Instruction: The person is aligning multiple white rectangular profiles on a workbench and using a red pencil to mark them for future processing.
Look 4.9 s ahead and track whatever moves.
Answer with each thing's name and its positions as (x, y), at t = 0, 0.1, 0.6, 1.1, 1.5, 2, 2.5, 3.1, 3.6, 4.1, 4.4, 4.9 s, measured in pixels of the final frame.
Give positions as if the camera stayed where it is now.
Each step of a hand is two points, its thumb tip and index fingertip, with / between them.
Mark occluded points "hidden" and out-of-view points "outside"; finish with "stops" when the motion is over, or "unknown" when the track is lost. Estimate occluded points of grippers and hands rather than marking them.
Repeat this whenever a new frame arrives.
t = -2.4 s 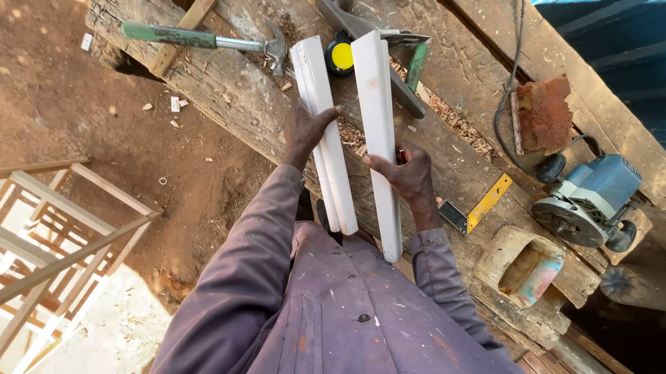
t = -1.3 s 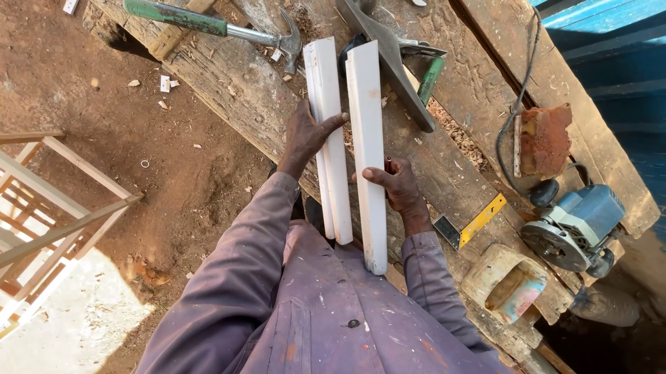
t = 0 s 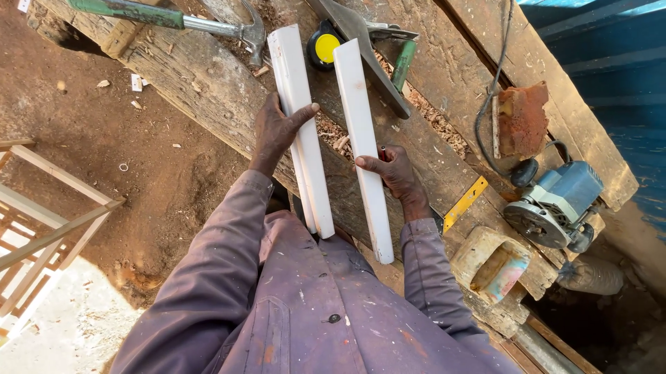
white tapered wooden profile: (296, 135) (295, 134) (295, 133) (296, 136) (295, 137) (295, 136) (296, 136) (298, 141) (297, 144) (281, 161) (278, 162) (284, 161)
white tapered wooden profile: (305, 131) (305, 131) (304, 130) (304, 133) (304, 134) (304, 133) (305, 132) (306, 134) (308, 136) (292, 149) (287, 144) (290, 134)
white tapered wooden profile: (363, 152) (363, 153) (366, 156) (375, 160) (380, 152) (388, 147) (386, 144) (392, 137) (398, 144) stops
left hand: (318, 105)/(289, 106) (319, 103)/(290, 103) (317, 105)/(288, 105) (319, 105)/(289, 104) (319, 105)/(290, 103) (316, 104)/(287, 103) (319, 105)/(288, 103) (320, 105)/(289, 105) (322, 105)/(287, 104) (289, 119)/(261, 133) (277, 120)/(246, 134) (255, 128)/(241, 142)
right hand: (358, 163)/(364, 161) (356, 163)/(363, 162) (360, 167)/(366, 165) (370, 169)/(376, 164) (383, 164)/(390, 152) (391, 158)/(400, 141) (390, 159)/(397, 141) (394, 153)/(402, 139) (398, 139)/(415, 124) (319, 199)/(331, 181) (330, 178)/(333, 166) (338, 171)/(338, 164)

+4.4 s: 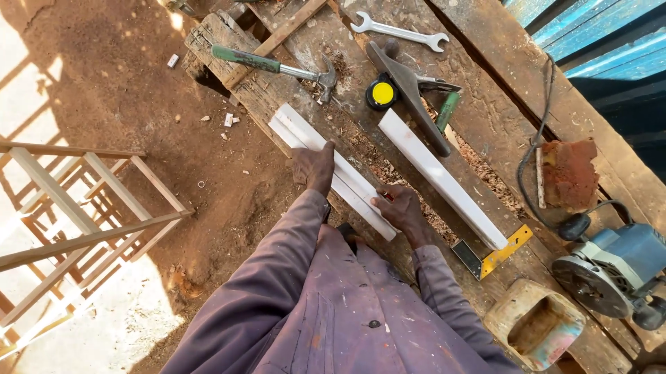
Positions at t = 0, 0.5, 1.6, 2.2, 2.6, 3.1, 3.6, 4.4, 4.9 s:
white tapered wooden profile: (330, 179) (335, 178) (331, 183) (333, 184) (332, 184) (337, 180) (332, 185) (360, 183) (342, 186)
left hand: (335, 143)/(308, 153) (316, 147)/(303, 158) (302, 156)/(302, 163) (303, 157)/(302, 163) (304, 158)/(303, 165) (316, 150)/(313, 163) (304, 161)/(306, 166) (352, 163)/(354, 158) (323, 162)/(329, 169)
right hand: (373, 200)/(377, 190) (381, 194)/(381, 190) (413, 202)/(400, 209) (429, 189)/(391, 197) (420, 187)/(388, 196) (422, 188)/(396, 197) (431, 185)/(395, 195) (466, 136)/(468, 129) (423, 186)/(441, 165)

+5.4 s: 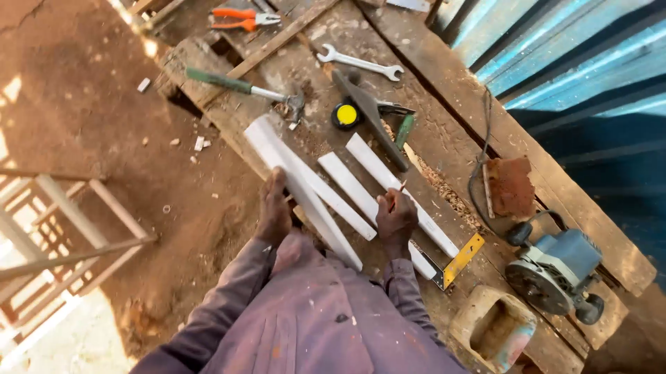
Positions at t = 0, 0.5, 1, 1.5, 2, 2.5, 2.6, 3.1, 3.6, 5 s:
white tapered wooden profile: (304, 194) (287, 203) (278, 208) (276, 209) (276, 208) (277, 209) (277, 209) (279, 210) (281, 211) (284, 208)
white tapered wooden profile: (376, 215) (365, 199) stops
left hand: (277, 166)/(288, 174) (257, 178)/(269, 185) (242, 190)/(252, 196) (242, 190)/(255, 195) (243, 189)/(257, 196) (243, 191)/(256, 198) (242, 191)/(256, 198) (243, 191)/(258, 197) (247, 197)/(259, 201) (252, 187)/(266, 194)
right hand: (380, 197)/(388, 192) (383, 140)/(376, 146) (385, 125)/(383, 123) (376, 133)/(375, 135) (371, 134)/(374, 134) stops

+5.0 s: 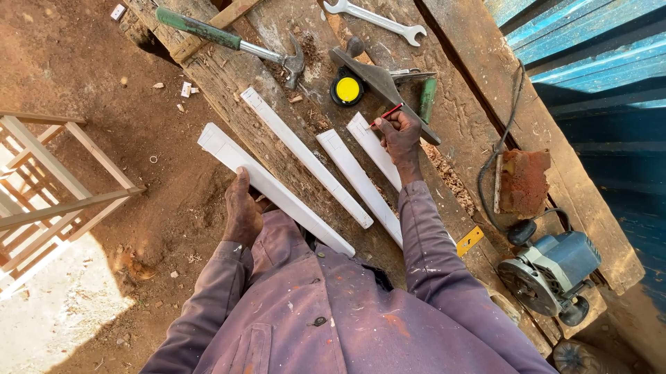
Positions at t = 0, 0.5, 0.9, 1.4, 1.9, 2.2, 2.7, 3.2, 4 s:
white tapered wooden profile: (276, 191) (276, 190) (276, 193) (283, 191) (311, 198) (316, 204) (317, 208) (315, 204) (266, 195)
left hand: (240, 167)/(257, 174) (239, 168)/(256, 174) (241, 168)/(257, 175) (257, 164)/(270, 173) (297, 160)/(308, 165) (308, 164)/(316, 165) (311, 167)/(318, 167) (311, 167)/(318, 166) (231, 142)/(250, 159)
right hand: (378, 118)/(381, 120) (378, 117)/(381, 118) (372, 110)/(374, 110) (379, 145)/(383, 146) (309, 107)/(313, 105) (317, 112)/(321, 110) (324, 128)/(330, 128) (323, 130)/(331, 129) (325, 222)/(331, 218)

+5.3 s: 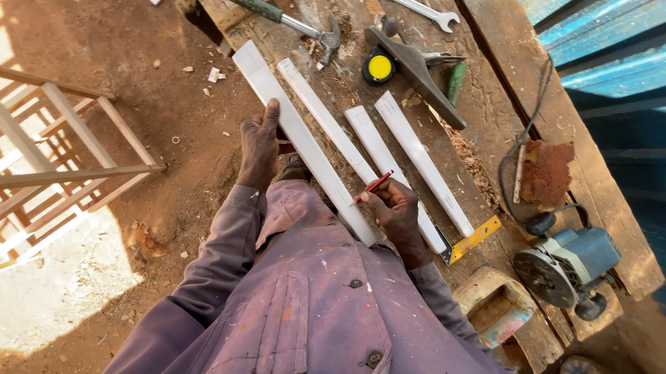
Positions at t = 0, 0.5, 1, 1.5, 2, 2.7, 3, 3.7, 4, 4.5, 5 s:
white tapered wooden profile: (305, 145) (317, 156) (326, 157) stops
white tapered wooden profile: (332, 129) (332, 129) (332, 129) (349, 134) (362, 86) (335, 120) (335, 117) (345, 118) (364, 107) (402, 109) (403, 111)
left hand: (274, 99)/(285, 119) (289, 125)/(292, 141) (314, 134)/(304, 148) (341, 136)/(346, 136) (358, 85)/(356, 98) (334, 113)/(328, 125) (335, 114)/(329, 124) (349, 112)/(340, 124) (368, 112)/(357, 119) (399, 136)/(391, 117) (398, 138)/(390, 116)
right hand: (364, 194)/(366, 192) (416, 170)/(419, 170) (410, 170)/(412, 171) (455, 178)/(458, 176) (425, 159)/(429, 159) (376, 206)/(381, 204) (378, 211)/(382, 210) (380, 197)/(383, 196) (423, 112)/(427, 112) (460, 33)/(465, 31) (467, 47)/(467, 50)

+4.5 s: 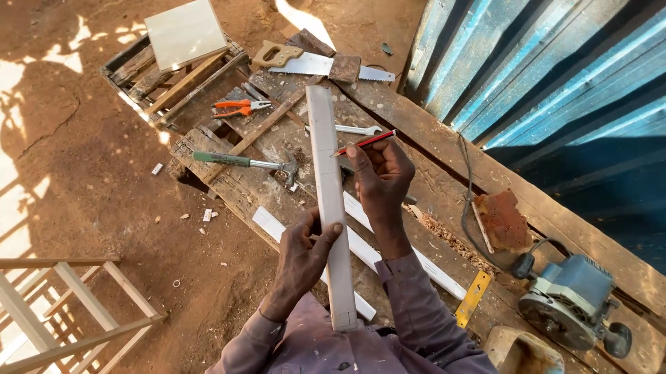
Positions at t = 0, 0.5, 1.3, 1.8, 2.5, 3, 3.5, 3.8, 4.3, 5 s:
white tapered wooden profile: (331, 206) (334, 206) (335, 201) (281, 182) (319, 248) (323, 246) (325, 251) stops
white tapered wooden profile: (367, 255) (367, 255) (367, 255) (367, 255) (367, 255) (367, 255) (371, 261) (363, 255) (350, 248) hidden
left hand: (341, 224)/(335, 211) (341, 226)/(334, 211) (343, 225)/(337, 214) (287, 200)/(277, 193) (319, 250)/(319, 254) (323, 247)/(325, 250) (326, 251)/(327, 254) (323, 256)/(331, 248) (301, 228)/(303, 247) (298, 228)/(301, 236)
right hand: (352, 150)/(356, 147) (358, 157)/(361, 158) (358, 144)/(360, 146) (392, 233)/(394, 231) (390, 260)/(390, 264) (378, 270)/(378, 272) (374, 270)/(374, 271) (363, 253)/(365, 255) (313, 214)/(314, 216) (286, 194)/(292, 193)

